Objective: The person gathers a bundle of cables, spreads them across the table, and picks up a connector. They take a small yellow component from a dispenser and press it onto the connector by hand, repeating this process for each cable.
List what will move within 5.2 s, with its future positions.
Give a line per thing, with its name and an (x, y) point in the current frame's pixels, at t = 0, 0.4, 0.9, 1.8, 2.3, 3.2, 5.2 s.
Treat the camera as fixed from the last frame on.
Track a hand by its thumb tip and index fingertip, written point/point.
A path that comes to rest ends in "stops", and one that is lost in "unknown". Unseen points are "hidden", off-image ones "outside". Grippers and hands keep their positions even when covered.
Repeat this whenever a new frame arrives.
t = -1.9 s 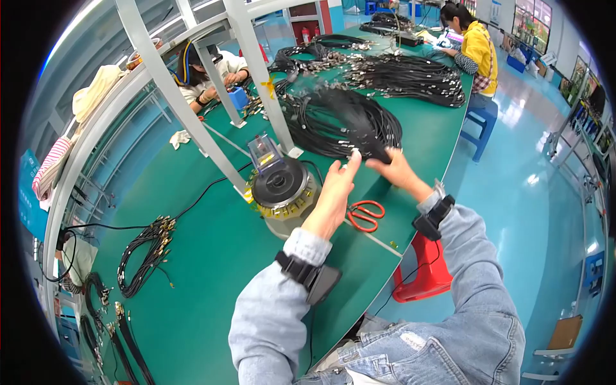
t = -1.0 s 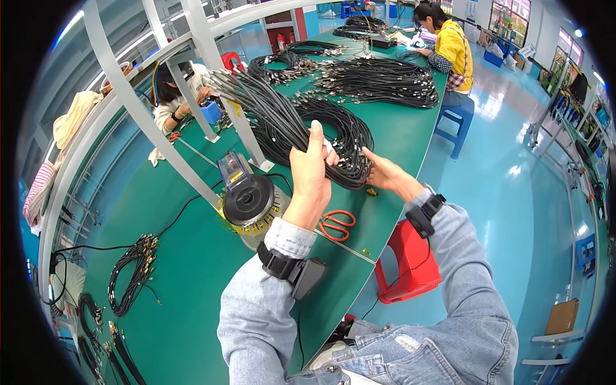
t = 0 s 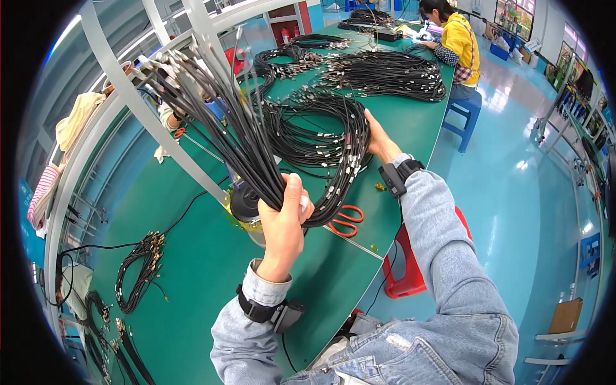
bundle of black cables: (342, 183) (351, 187) (343, 206) (348, 200) (350, 203) (348, 200) (280, 274)
left hand: (296, 179)/(299, 187) (297, 180)/(302, 190) (318, 217)/(323, 224) (330, 191)/(331, 200) (348, 151)/(347, 152) (353, 159)/(347, 156) (265, 183)/(238, 188)
right hand: (367, 110)/(351, 118) (366, 135)/(354, 147) (345, 129)/(318, 151) (344, 137)/(350, 142) (351, 135)/(343, 141) (351, 136)/(335, 140) (360, 119)/(368, 116)

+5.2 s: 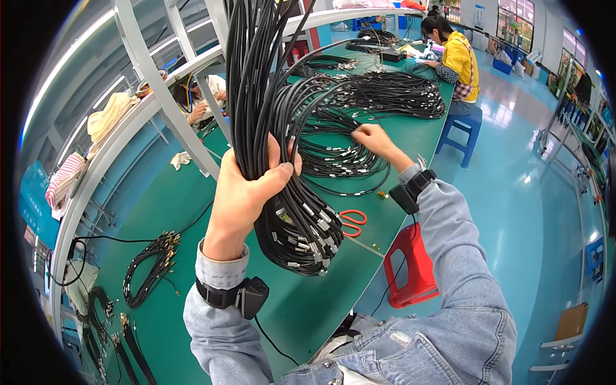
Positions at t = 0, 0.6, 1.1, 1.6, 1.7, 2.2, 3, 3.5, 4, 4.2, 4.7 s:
bundle of black cables: (298, 231) (213, 346) outside outside outside outside outside outside stops
left hand: (290, 168)/(271, 171) (166, 334)/(152, 299) outside/(188, 376) (173, 376)/(172, 375) (163, 373)/(164, 375) (161, 362)/(165, 366) (180, 360)/(163, 351) (216, 365)/(202, 353) (231, 354)/(213, 340) (235, 355)/(218, 341) (226, 358)/(202, 347)
right hand: (363, 135)/(371, 132) (383, 135)/(389, 138) (191, 333)/(178, 341) (176, 321)/(176, 324) (189, 326)/(190, 329) (219, 302)/(218, 309) (262, 334)/(263, 330) (252, 308)/(246, 304) (246, 308)/(241, 305) (255, 304)/(250, 302) (211, 321)/(207, 321)

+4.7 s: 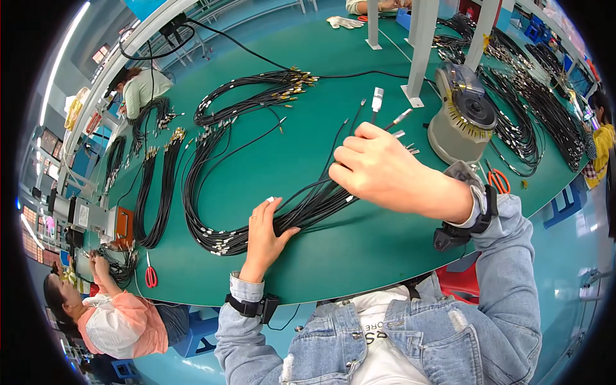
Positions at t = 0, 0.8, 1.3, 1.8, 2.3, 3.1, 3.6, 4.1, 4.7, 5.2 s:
bundle of black cables: (219, 243) (220, 242) (215, 244) (221, 241) (214, 237) (228, 259) (244, 264) (249, 245) (224, 231) (224, 231)
left hand: (294, 230)/(278, 203) (295, 229)/(294, 210) (280, 232)/(283, 217) (352, 195)/(350, 179) (272, 187)/(258, 170) (204, 194)/(192, 188) (255, 184)/(243, 175) (257, 151)/(246, 144) (358, 221)/(357, 206) (384, 202)/(383, 205)
right hand: (355, 179)/(354, 177) (370, 204)/(370, 192) (367, 211)/(363, 194) (398, 193)/(398, 184) (391, 203)/(386, 182) (374, 218)/(364, 196) (357, 227)/(342, 203) (355, 217)/(344, 195) (383, 214)/(383, 206) (448, 173)/(448, 167)

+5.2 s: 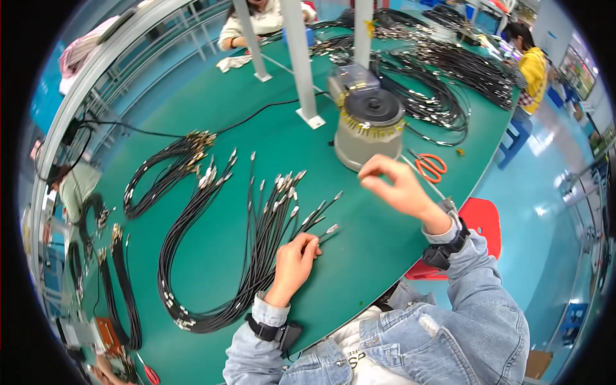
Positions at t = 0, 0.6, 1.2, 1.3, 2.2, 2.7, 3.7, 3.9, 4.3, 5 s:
black cable with metal connector: (322, 237) (322, 234) (312, 224) (307, 224) (311, 227) (311, 227) (310, 226) (306, 226) (303, 224) (306, 228)
small yellow tape piece: hidden (400, 124) (364, 164) (331, 200) (314, 221) (315, 221) (313, 225) stops
left hand: (315, 240)/(316, 242) (315, 239)/(320, 243) (310, 232)/(314, 231) (306, 231)/(309, 229) (311, 231)/(312, 226) (312, 231)/(313, 227) (307, 225)/(312, 235) (303, 223)/(309, 234) (298, 222)/(306, 232) (302, 225)/(308, 233)
right hand: (365, 189)/(364, 182) (404, 120)/(403, 125) (369, 167)/(369, 167) (339, 206)/(341, 205) (321, 228)/(321, 228) (321, 227)/(321, 227) (318, 231)/(320, 231) stops

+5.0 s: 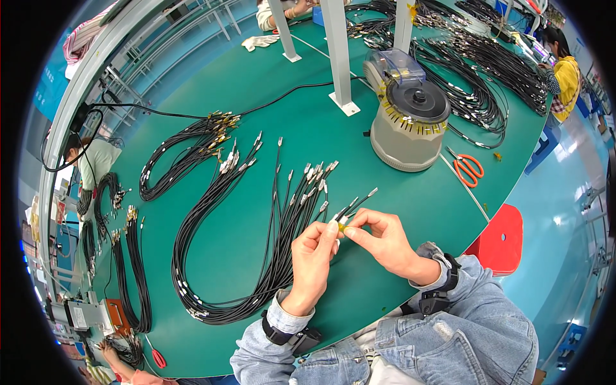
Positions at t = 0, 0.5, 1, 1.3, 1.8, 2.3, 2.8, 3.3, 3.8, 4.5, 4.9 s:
black cable with metal connector: (337, 229) (341, 230) (343, 229) (343, 229) (342, 230) (341, 233) (357, 252) (356, 286) stops
small yellow tape piece: (342, 227) (345, 225) (347, 224) (346, 224) (346, 226) (344, 228) (371, 250) (386, 290) stops
small yellow tape piece: hidden hidden hidden hidden hidden hidden hidden (440, 124) (374, 192) (342, 225) (342, 225)
left hand: (333, 226)/(338, 235) (341, 233)/(341, 233) (341, 233)/(344, 236) (341, 232)/(342, 235) (339, 232)/(344, 239) (333, 230)/(347, 244) (364, 251)/(360, 251) (337, 231)/(331, 222) (329, 222)/(326, 219) (334, 230)/(340, 226) (337, 232)/(342, 226)
right hand: (349, 233)/(348, 234) (352, 230)/(350, 231) (352, 231)/(350, 232) (352, 231)/(352, 232) (352, 231)/(351, 232) (351, 228)/(347, 228) (402, 173)/(396, 176) (444, 122)/(440, 126) (383, 194)/(384, 200) (347, 232)/(351, 233) (347, 232)/(351, 232)

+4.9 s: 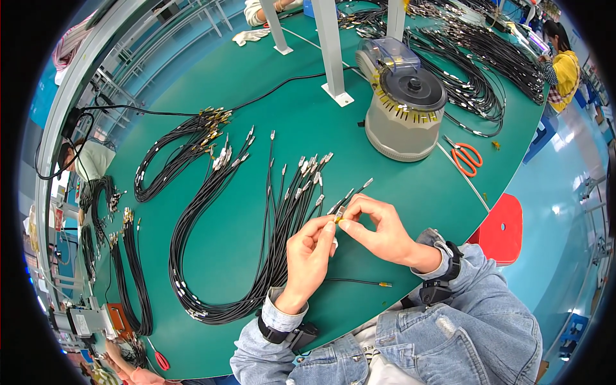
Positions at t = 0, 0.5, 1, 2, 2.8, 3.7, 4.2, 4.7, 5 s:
left hand: (333, 226)/(338, 219) (334, 226)/(339, 220) (334, 227)/(339, 222) (337, 228)/(339, 226) (329, 222)/(332, 230) (331, 227)/(332, 233) (329, 227)/(337, 236) (327, 228)/(340, 238) (326, 227)/(340, 244)
right hand: (343, 225)/(348, 226) (343, 224)/(347, 225) (344, 225)/(347, 226) (344, 226)/(347, 226) (345, 230)/(342, 232) (346, 222)/(338, 217) (346, 226)/(345, 227) stops

